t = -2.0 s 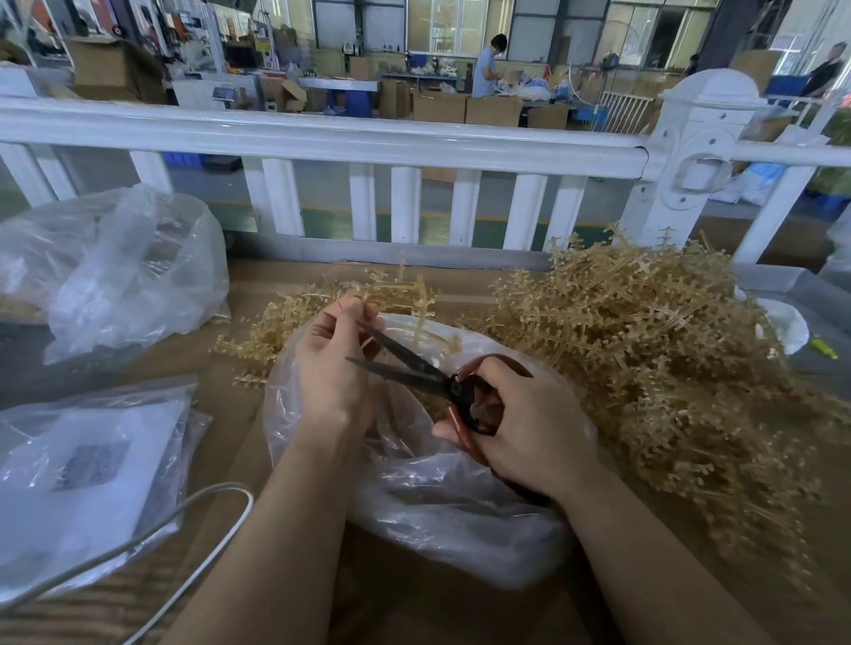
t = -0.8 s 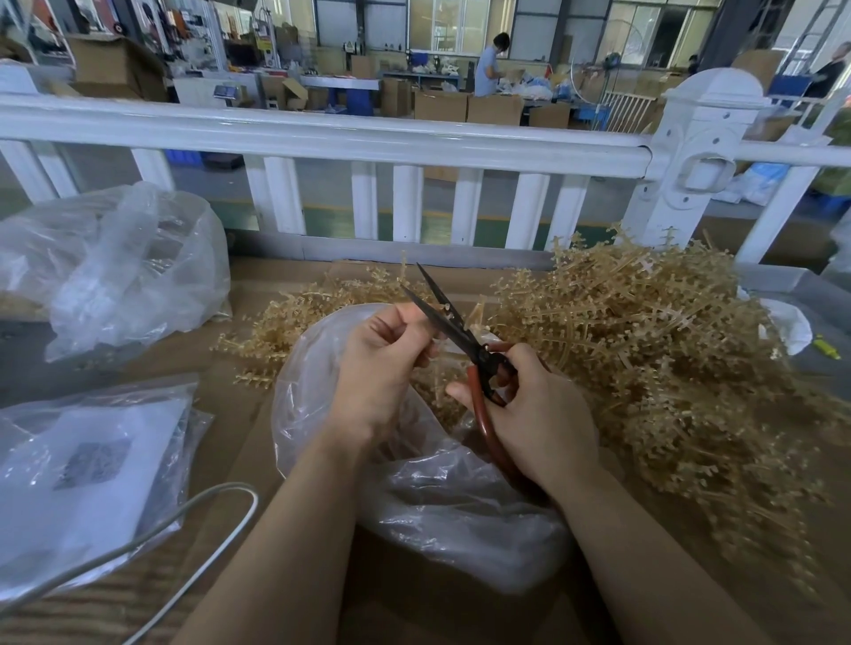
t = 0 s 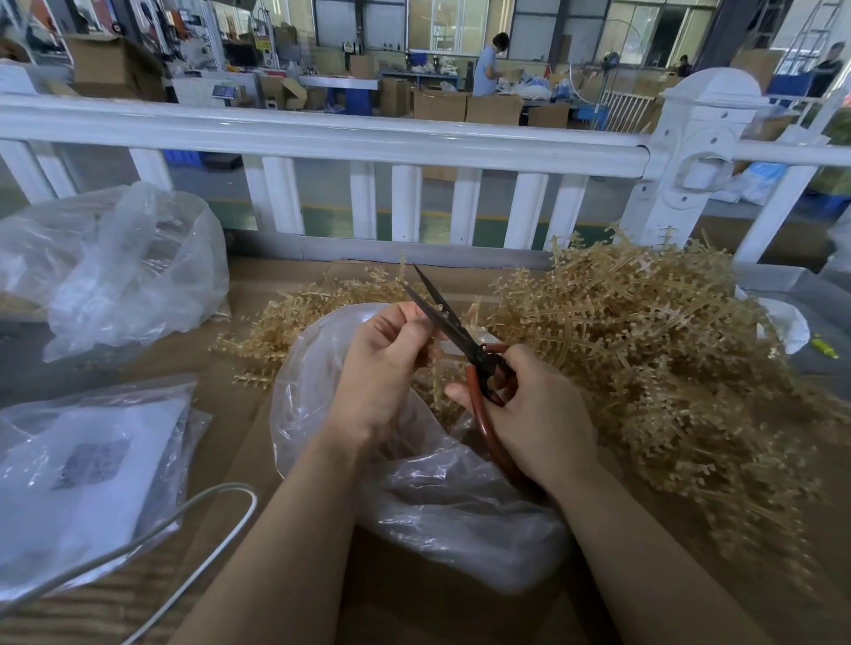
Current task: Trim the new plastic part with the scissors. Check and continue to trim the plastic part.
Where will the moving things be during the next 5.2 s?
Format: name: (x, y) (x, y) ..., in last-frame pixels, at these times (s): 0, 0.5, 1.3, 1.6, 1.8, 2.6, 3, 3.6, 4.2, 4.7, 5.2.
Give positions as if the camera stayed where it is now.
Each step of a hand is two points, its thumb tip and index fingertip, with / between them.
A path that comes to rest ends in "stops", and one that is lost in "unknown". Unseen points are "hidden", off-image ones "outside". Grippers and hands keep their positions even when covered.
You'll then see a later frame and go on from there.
red-handled scissors: (481, 359) (479, 362) (481, 361) (479, 365) (498, 348) (529, 327) (533, 326) (528, 324) (534, 323) (479, 361) (476, 359)
golden plastic sprig: (444, 340) (440, 342) (441, 340) (433, 340) (432, 339) (444, 340) (450, 356) (448, 335) (446, 334) (386, 290) (373, 286)
left hand: (432, 316)/(444, 335) (426, 315)/(439, 329) (423, 318)/(430, 325) (406, 309)/(416, 314) (386, 303)/(392, 304) (407, 324)/(408, 321) (458, 391)/(444, 343) (476, 379)/(469, 360) (482, 386)/(483, 376) (427, 325)/(422, 321) (413, 324)/(412, 317)
right hand: (446, 392)/(485, 372) (446, 393)/(487, 377) (450, 392)/(490, 378) (445, 394)/(486, 377) (463, 374)/(490, 377) (482, 367)/(504, 366) (481, 363)/(502, 364) (467, 366)/(500, 356) (480, 369)/(508, 365) (448, 395)/(478, 375) (440, 390)/(477, 362)

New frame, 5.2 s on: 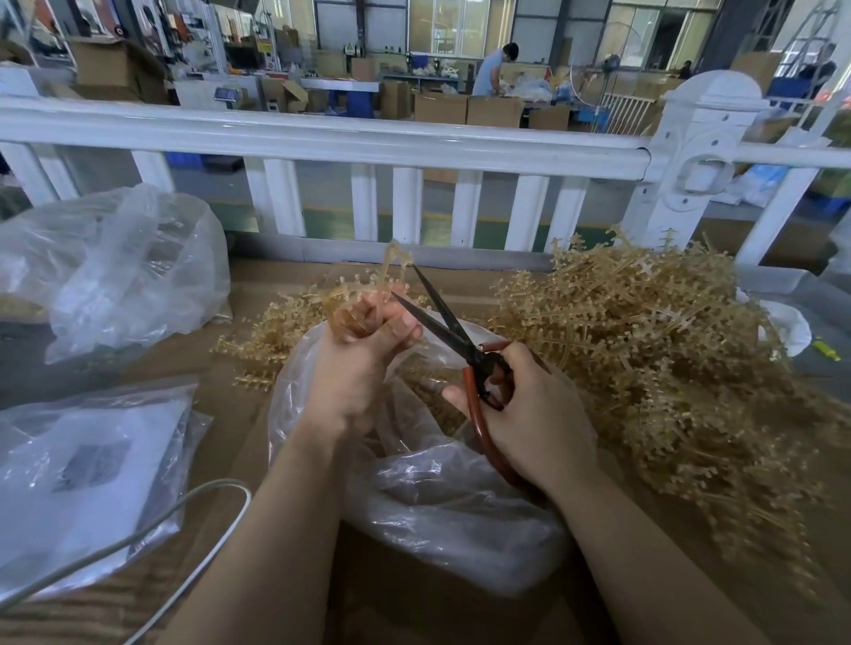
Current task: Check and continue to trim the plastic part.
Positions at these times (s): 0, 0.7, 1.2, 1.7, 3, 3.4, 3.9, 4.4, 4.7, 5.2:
golden plastic sprig: (376, 287) (378, 292) (378, 292) (377, 291) (376, 293) (381, 294) (393, 298) (393, 298) (394, 298) (402, 304)
left hand: (416, 326)/(415, 318) (427, 333)/(420, 324) (427, 335)/(418, 338) (424, 333)/(417, 334) (409, 321)/(412, 324) (411, 331)/(412, 337) (421, 337)/(424, 335) (430, 334)/(424, 340) (429, 334)/(423, 340) (431, 344)/(425, 346)
right hand: (443, 392)/(479, 363) (443, 395)/(473, 376) (441, 397)/(472, 376) (445, 397)/(475, 381) (442, 399)/(483, 387) (441, 397)/(475, 374) (445, 399)/(483, 366) (446, 394)/(483, 373) (447, 394)/(486, 372) (444, 393)/(494, 375)

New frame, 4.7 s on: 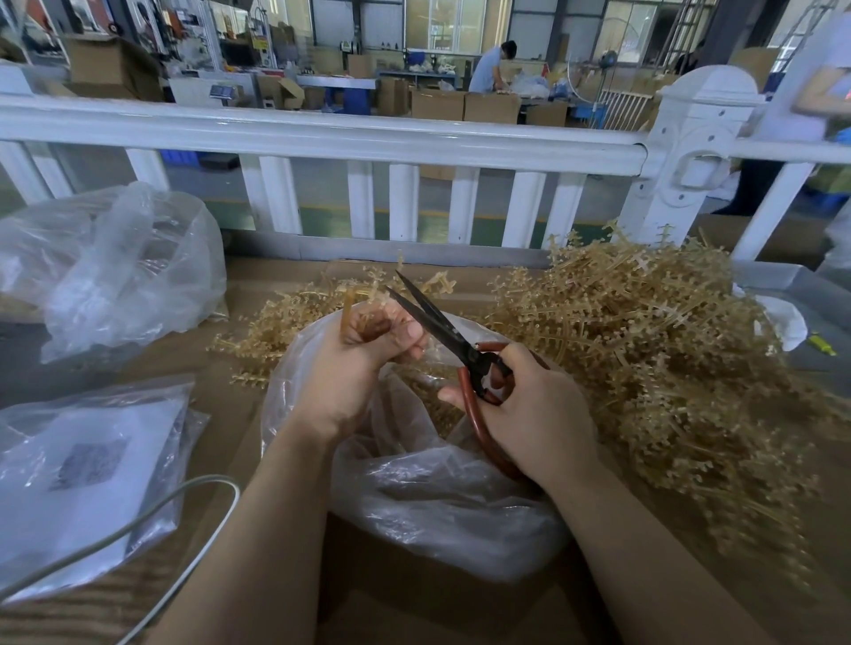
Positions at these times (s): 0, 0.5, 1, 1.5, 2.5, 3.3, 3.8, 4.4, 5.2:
golden plastic sprig: (388, 295) (397, 301) (397, 300) (394, 296) (390, 297) (398, 311) (409, 313) (408, 310) (415, 317)
left hand: (424, 331)/(418, 337) (426, 341)/(419, 343) (423, 335)/(424, 336) (418, 327)/(413, 340) (399, 316)/(404, 310) (411, 335)/(415, 336) (423, 339)/(428, 341) (423, 332)/(427, 331) (426, 334)/(435, 328)
right hand: (442, 390)/(481, 369) (439, 390)/(489, 371) (439, 391)/(485, 371) (444, 379)/(492, 374) (439, 389)/(481, 371) (436, 387)/(486, 362) (438, 385)/(490, 368) (441, 385)/(486, 366) (443, 387)/(499, 385)

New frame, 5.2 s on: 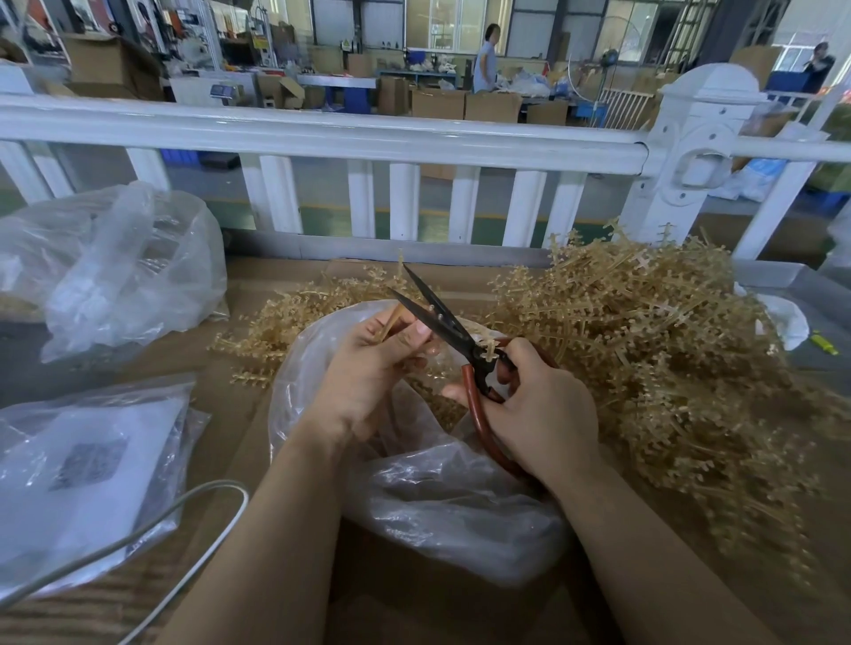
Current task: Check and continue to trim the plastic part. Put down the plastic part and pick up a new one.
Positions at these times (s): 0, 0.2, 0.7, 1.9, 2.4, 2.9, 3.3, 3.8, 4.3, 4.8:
red-handled scissors: (480, 358) (479, 357) (479, 358) (498, 342) (491, 356) (536, 323) (539, 321) (550, 314) (540, 317) (511, 326)
golden plastic sprig: (419, 315) (418, 315) (417, 319) (434, 323) (397, 304) (458, 345) (460, 343) (485, 340) (467, 342) (415, 291)
left hand: (431, 332)/(439, 326) (430, 330)/(436, 329) (432, 335)/(438, 324) (430, 323)/(429, 323) (363, 288)/(380, 289) (417, 311)/(434, 325) (428, 334)/(429, 322) (418, 317)/(454, 342) (443, 350)/(442, 370) (405, 305)/(428, 317)
right hand: (448, 384)/(504, 383) (446, 383)/(500, 382) (443, 387)/(496, 377) (473, 368)/(471, 359) (457, 382)/(467, 380) (478, 370)/(505, 368) (479, 365)/(509, 361) (489, 358)/(517, 355) (481, 355)/(507, 360) (475, 355)/(481, 354)

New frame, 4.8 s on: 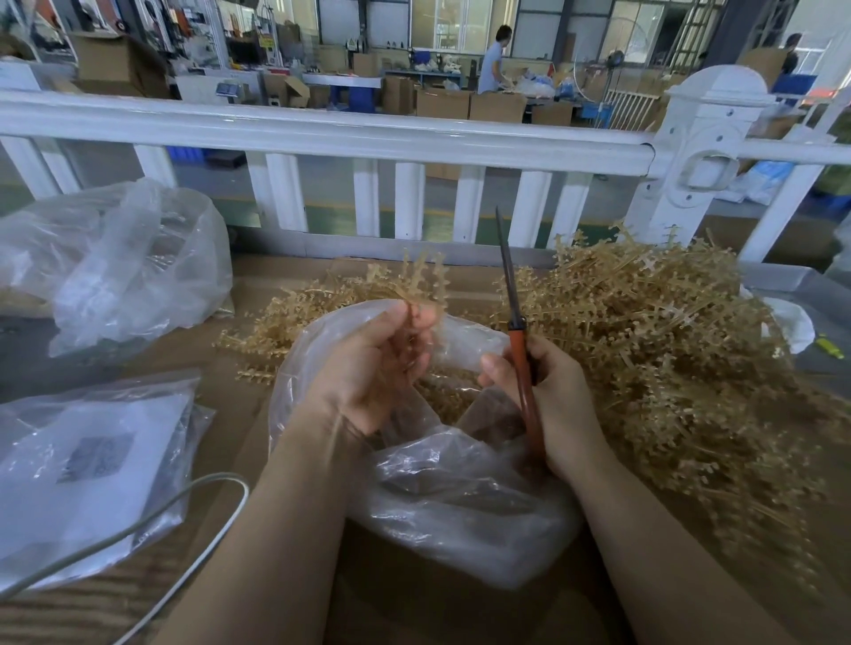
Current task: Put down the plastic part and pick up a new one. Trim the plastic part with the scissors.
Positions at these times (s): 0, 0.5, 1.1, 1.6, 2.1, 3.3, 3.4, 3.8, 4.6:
red-handled scissors: (517, 326) (510, 328) (527, 321) (522, 324) (489, 347) (478, 355) stops
golden plastic sprig: (422, 290) (453, 309) (459, 316) (463, 316) (417, 290) (419, 278) stops
left hand: (411, 304)/(435, 316) (451, 327)/(451, 334) (455, 348)/(452, 342) (474, 360)/(471, 352) (439, 329)/(444, 328) (427, 323)/(435, 327) (429, 321)/(438, 324) (424, 320)/(431, 328) (419, 315)/(428, 321)
right hand: (481, 355)/(486, 354) (464, 369)/(480, 351) (474, 362)/(496, 356) (472, 370)/(491, 360) (467, 377)/(481, 367) (442, 392)/(479, 366) (445, 386)/(482, 366) (451, 385)/(495, 371) (447, 386)/(495, 377)

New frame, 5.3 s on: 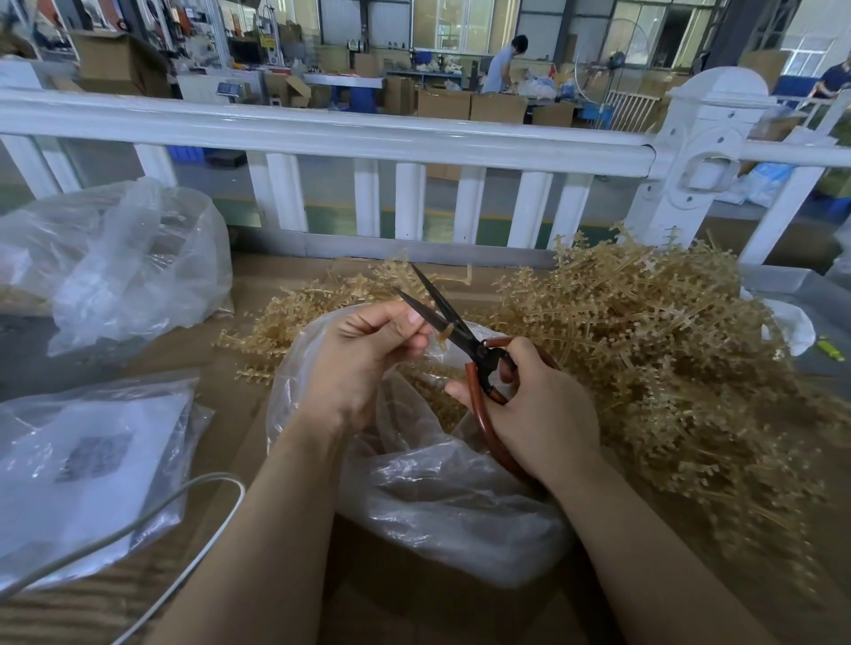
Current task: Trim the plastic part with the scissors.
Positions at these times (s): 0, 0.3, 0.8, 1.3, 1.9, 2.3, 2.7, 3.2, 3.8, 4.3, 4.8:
golden plastic sprig: (423, 283) (422, 284) (424, 283) (411, 295) (412, 294) (417, 310) (429, 313) (424, 310) (420, 302) (422, 312) (422, 313)
left hand: (421, 316)/(434, 318) (419, 315)/(432, 321) (418, 315)/(429, 320) (426, 327)/(435, 331) (426, 323)/(433, 327) (390, 285)/(407, 305) (391, 294)/(410, 306) (403, 312)/(402, 327) (407, 318)/(410, 323) (423, 329)/(419, 327) (421, 329)/(427, 327)
right hand: (452, 387)/(499, 373) (450, 385)/(503, 383) (450, 383)/(496, 378) (453, 383)/(498, 370) (456, 380)/(508, 382) (447, 382)/(505, 384) (456, 382)/(507, 382) (448, 388)/(494, 379) (446, 388)/(482, 363) (445, 389)/(495, 373) (446, 382)/(508, 384)

